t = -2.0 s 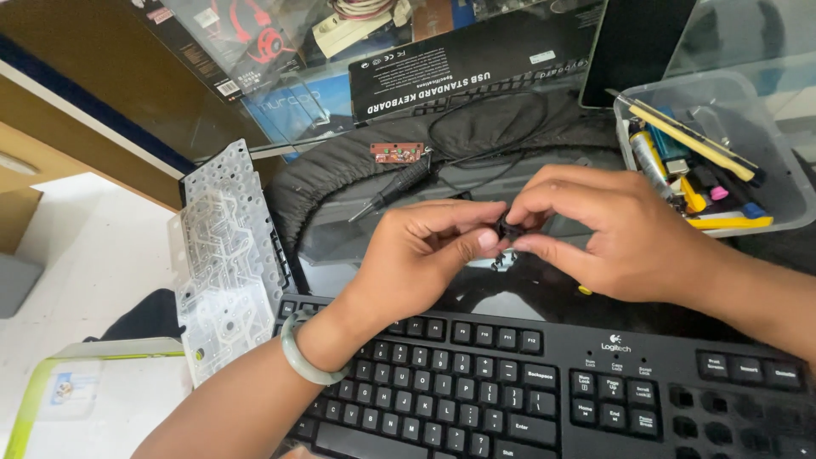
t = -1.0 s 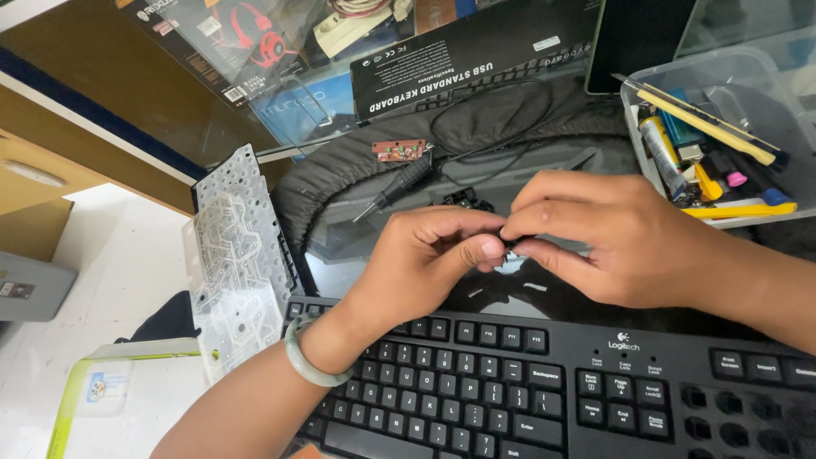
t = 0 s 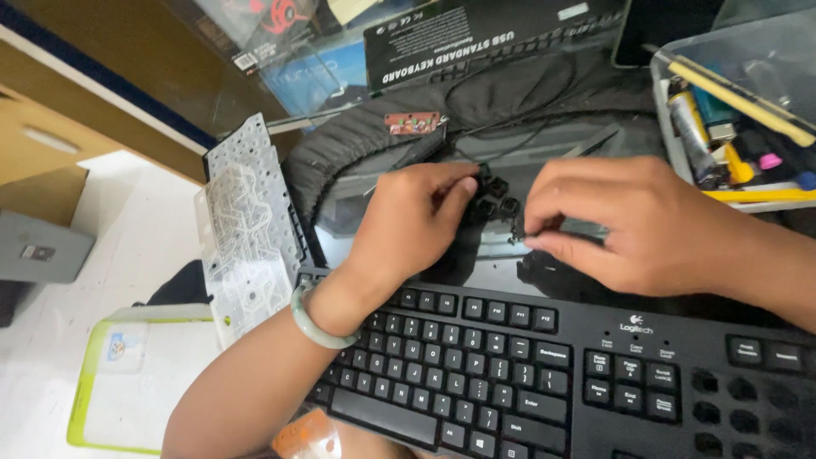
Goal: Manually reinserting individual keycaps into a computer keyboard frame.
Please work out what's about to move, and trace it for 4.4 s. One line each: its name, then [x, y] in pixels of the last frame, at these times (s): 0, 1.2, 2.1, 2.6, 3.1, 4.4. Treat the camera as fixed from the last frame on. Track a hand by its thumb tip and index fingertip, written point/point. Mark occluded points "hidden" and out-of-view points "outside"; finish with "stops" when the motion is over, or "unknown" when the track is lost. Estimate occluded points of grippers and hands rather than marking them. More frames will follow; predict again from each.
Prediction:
black keycap: hidden hidden [508, 216] [509, 219] [519, 213] [528, 221]
left hand: [464, 189]/[472, 170] [472, 259]/[440, 230] [507, 239]/[511, 193] [510, 242]/[523, 181] [516, 236]/[512, 157] [524, 243]/[509, 210]
right hand: [543, 246]/[541, 234] [550, 296]/[551, 292] [556, 217]/[548, 204] [548, 230]/[543, 214] [549, 227]/[550, 195] [550, 236]/[536, 218]

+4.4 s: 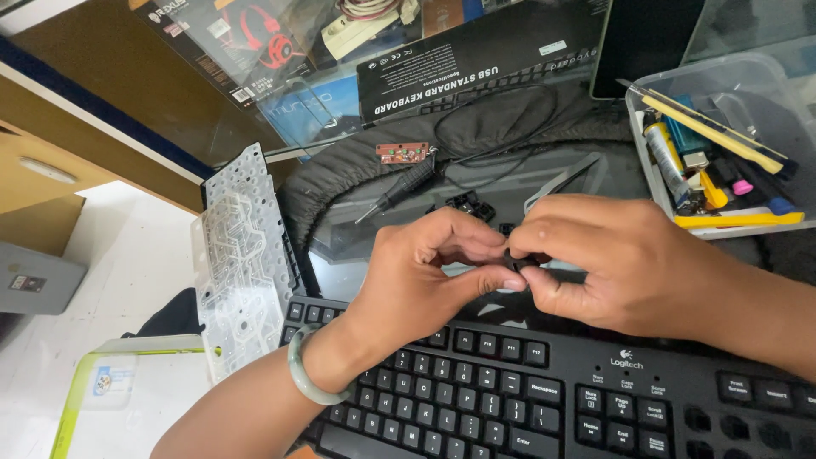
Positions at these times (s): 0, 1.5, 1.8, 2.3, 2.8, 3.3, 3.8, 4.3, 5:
small black cleaning pad: [525, 261] [528, 240] [526, 231] [513, 239] [513, 237] [515, 244] [517, 246] [531, 214] [517, 247]
black keycap: [514, 261] [509, 239] hidden hidden hidden hidden hidden hidden hidden
left hand: [511, 282]/[495, 250] [495, 259]/[497, 212] [452, 230]/[448, 181] [418, 255]/[412, 237] [438, 252]/[444, 204] [491, 267]/[493, 187] [492, 279]/[485, 188] [481, 263]/[473, 181] [497, 279]/[486, 193]
right hand: [536, 275]/[521, 259] [535, 257]/[538, 246] [535, 245]/[532, 231] [528, 253]/[522, 238] [530, 256]/[517, 231] [531, 261]/[519, 244] [528, 264]/[521, 250] [544, 230]/[541, 210] [530, 266]/[524, 248]

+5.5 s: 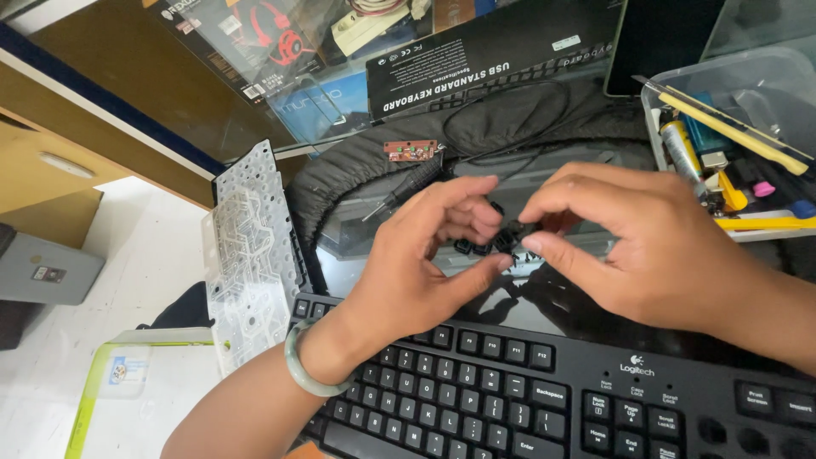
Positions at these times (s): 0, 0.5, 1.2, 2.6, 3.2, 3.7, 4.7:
small black cleaning pad: [525, 229] [530, 235] [519, 253] [521, 263] [520, 267] [523, 253] [529, 229]
black keycap: [505, 241] [510, 249] [507, 258] hidden hidden hidden hidden
black keycap: hidden hidden hidden hidden hidden [502, 267] [507, 244]
left hand: [502, 269]/[491, 184] [511, 277]/[504, 213] [512, 285]/[503, 215] [414, 258]/[386, 242] [407, 265]/[396, 246] [503, 289]/[501, 258] [488, 258]/[501, 238]
right hand: [540, 249]/[534, 226] [539, 253]/[536, 236] [538, 272]/[523, 253] [532, 276]/[520, 258] [530, 282]/[520, 266] [535, 271]/[534, 251] [550, 241]/[553, 228]

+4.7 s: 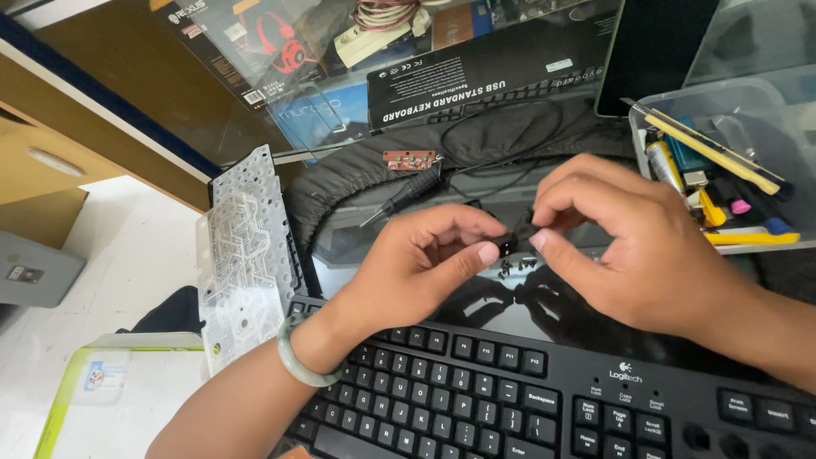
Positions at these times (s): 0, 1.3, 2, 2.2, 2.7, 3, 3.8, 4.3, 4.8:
small black cleaning pad: [527, 231] [517, 264] [516, 250] [517, 252] [520, 261] [524, 264] [512, 261] [520, 269] [511, 257]
black keycap: [505, 245] [503, 252] [504, 247] [506, 247] [509, 252] [512, 262] [504, 256] [512, 268] [503, 259]
left hand: [487, 258]/[499, 240] [488, 274]/[495, 212] [494, 274]/[497, 195] [493, 273]/[493, 196] [496, 277]/[497, 197] [497, 281]/[504, 220] [498, 282]/[498, 251] [505, 293]/[505, 257] [494, 281]/[498, 239]
right hand: [545, 243]/[549, 230] [535, 279]/[522, 266] [534, 270]/[531, 251] [532, 269]/[527, 251] [539, 273]/[523, 260] [538, 281]/[530, 261] [534, 269]/[520, 259] [536, 291]/[528, 263] [530, 278]/[533, 260]

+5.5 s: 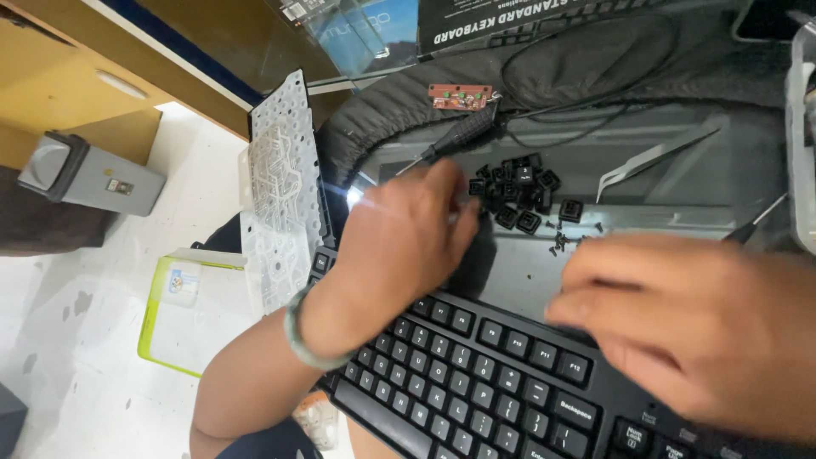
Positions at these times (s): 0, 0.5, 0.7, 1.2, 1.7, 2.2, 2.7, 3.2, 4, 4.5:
black keycap: hidden hidden hidden hidden [573, 217] [579, 217] [583, 226] [583, 221] [593, 247] [586, 219]
left hand: [466, 200]/[450, 193] [461, 246]/[396, 217] [466, 271]/[406, 218] [456, 269]/[460, 242] [564, 240]/[569, 206] [575, 253]/[571, 204] [582, 258]/[574, 211] [584, 251]/[567, 206] [591, 272]/[586, 235] [576, 243]/[578, 204]
right hand: [603, 334]/[556, 324] [591, 417]/[543, 392] [576, 412]/[548, 398] [603, 396]/[559, 380] [609, 231]/[606, 211] [618, 232]/[607, 213] [624, 242]/[621, 221] [622, 236]/[613, 204] [618, 262]/[605, 235] [612, 246]/[603, 228]

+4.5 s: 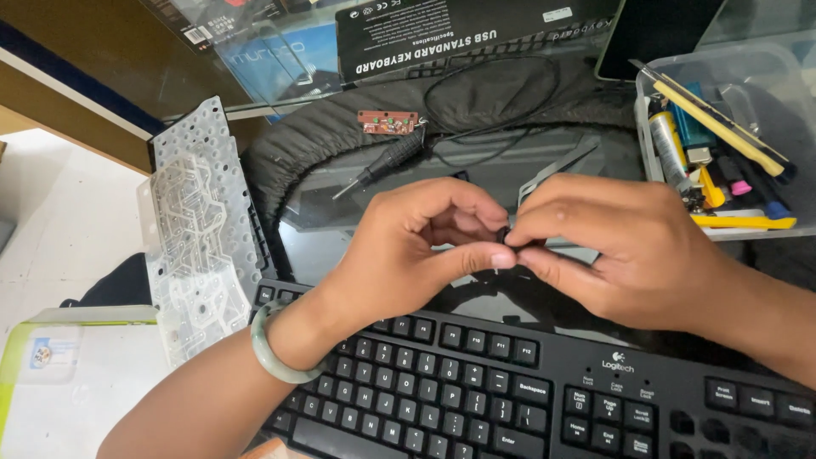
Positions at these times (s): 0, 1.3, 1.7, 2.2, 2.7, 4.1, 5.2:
black Logitech keyboard: [530, 398] [530, 398] [530, 398] [530, 398] [530, 398] [531, 387] [522, 323]
clear keyboard membrane sheet: [196, 260] [196, 260] [196, 260] [196, 260] [196, 260] [196, 260] [207, 361]
metal tweezers: [556, 168] [556, 168] [552, 213] hidden hidden hidden hidden
left hand: [501, 260]/[499, 224] [484, 302]/[509, 313] [504, 343]/[494, 337] [510, 342]/[487, 343] [507, 336]/[494, 330] [575, 341]/[535, 306] [191, 433]/[180, 401]
right hand: [531, 260]/[522, 244] [562, 174]/[544, 165] [559, 209]/[554, 188] [607, 154]/[611, 141] [788, 390]/[788, 362] outside [763, 435]/[778, 416]

